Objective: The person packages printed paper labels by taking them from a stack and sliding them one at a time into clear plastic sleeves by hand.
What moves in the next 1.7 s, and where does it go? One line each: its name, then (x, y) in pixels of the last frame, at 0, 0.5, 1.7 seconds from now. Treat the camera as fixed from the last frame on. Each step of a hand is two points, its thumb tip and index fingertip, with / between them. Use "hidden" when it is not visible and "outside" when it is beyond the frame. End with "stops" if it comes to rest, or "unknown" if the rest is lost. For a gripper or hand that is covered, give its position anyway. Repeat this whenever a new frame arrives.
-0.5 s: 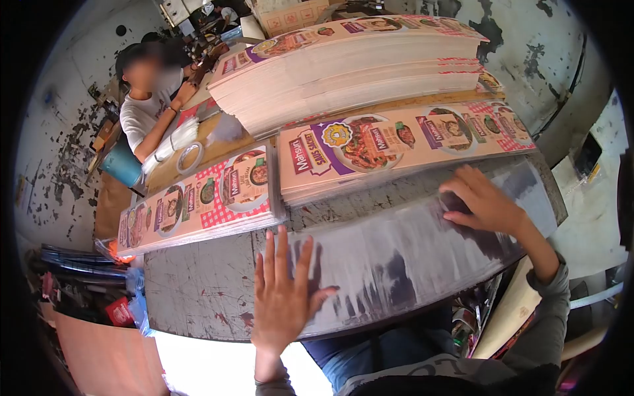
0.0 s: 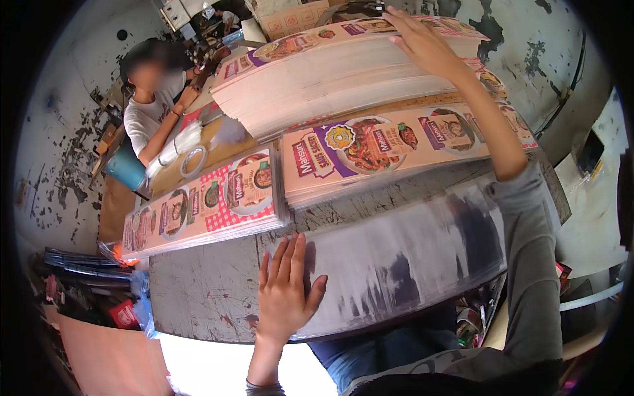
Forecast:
left hand: (322, 277)/(299, 237) (317, 276)/(305, 244) (321, 277)/(310, 248)
right hand: (394, 39)/(387, 16) (386, 40)/(391, 31) (386, 41)/(393, 32)

